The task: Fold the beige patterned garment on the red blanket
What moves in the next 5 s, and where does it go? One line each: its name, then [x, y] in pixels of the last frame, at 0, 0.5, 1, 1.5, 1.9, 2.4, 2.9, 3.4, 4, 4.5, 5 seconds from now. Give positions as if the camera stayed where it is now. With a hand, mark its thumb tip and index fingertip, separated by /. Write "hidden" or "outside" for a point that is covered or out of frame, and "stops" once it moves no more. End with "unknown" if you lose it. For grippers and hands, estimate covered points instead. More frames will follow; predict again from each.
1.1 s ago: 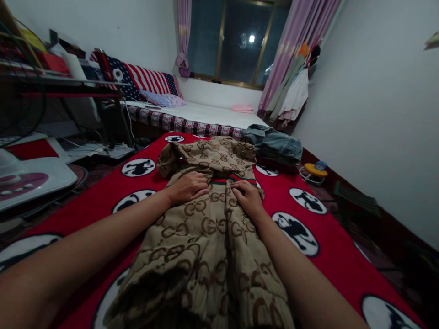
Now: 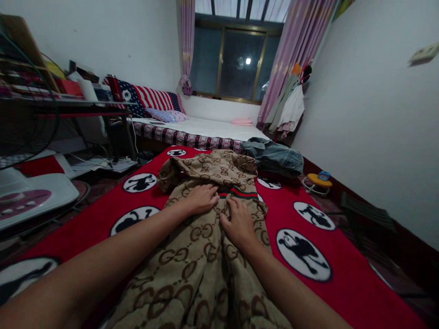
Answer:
beige patterned garment: [209, 218] [210, 218] [207, 220] [211, 220] [205, 219] [203, 217] [206, 210] [216, 222] [218, 223] [216, 212] [213, 205]
left hand: [219, 196]/[218, 189] [203, 194]/[206, 191] [212, 196]/[223, 186] [212, 197]/[218, 189] [210, 190]/[214, 188] unknown
right hand: [224, 213]/[226, 200] [235, 206]/[227, 198] [214, 222]/[205, 213] [249, 217]/[248, 203] [219, 200]/[218, 193] [212, 204]/[211, 199] [250, 184]/[243, 181] [247, 179]/[237, 189] [247, 211]/[239, 206] [263, 174]/[261, 178] unknown

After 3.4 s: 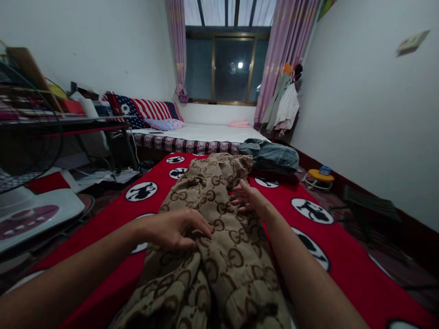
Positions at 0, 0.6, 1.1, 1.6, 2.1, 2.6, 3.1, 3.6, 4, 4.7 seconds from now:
beige patterned garment: [213, 224] [213, 224] [214, 215] [210, 208] [213, 210] [211, 212] [208, 212] [209, 212] [209, 211] [212, 213]
left hand: [195, 245]/[216, 244] [199, 210]/[207, 214] [223, 207]/[226, 193] [223, 198]/[228, 191] [210, 193]/[215, 186] [212, 189]/[216, 187] [192, 184]/[195, 184] [203, 195]/[205, 194] [211, 196]/[212, 196] [210, 184]/[209, 174]
right hand: [241, 180]/[233, 191] [241, 211]/[234, 207] [257, 174]/[256, 178] unknown

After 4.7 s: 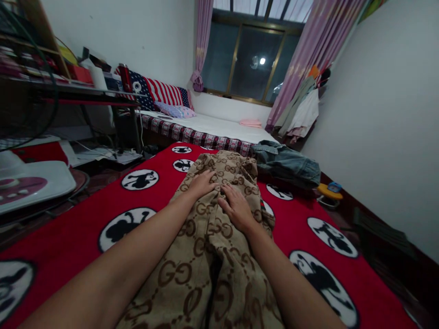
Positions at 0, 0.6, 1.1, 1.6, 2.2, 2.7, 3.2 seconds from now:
beige patterned garment: [216, 218] [219, 213] [220, 222] [213, 239] [214, 240] [215, 243] [227, 173]
left hand: [218, 184]/[217, 173] [229, 194]/[229, 195] [227, 192]/[228, 193] [222, 233]/[230, 217] [109, 322]/[163, 253] [165, 267]/[179, 268] [210, 153]/[202, 132]
right hand: [220, 198]/[221, 187] [237, 173]/[239, 173] [244, 188]/[244, 185] [276, 290]/[257, 261] [284, 312]/[255, 274] [256, 293]/[244, 275] [264, 171]/[275, 162]

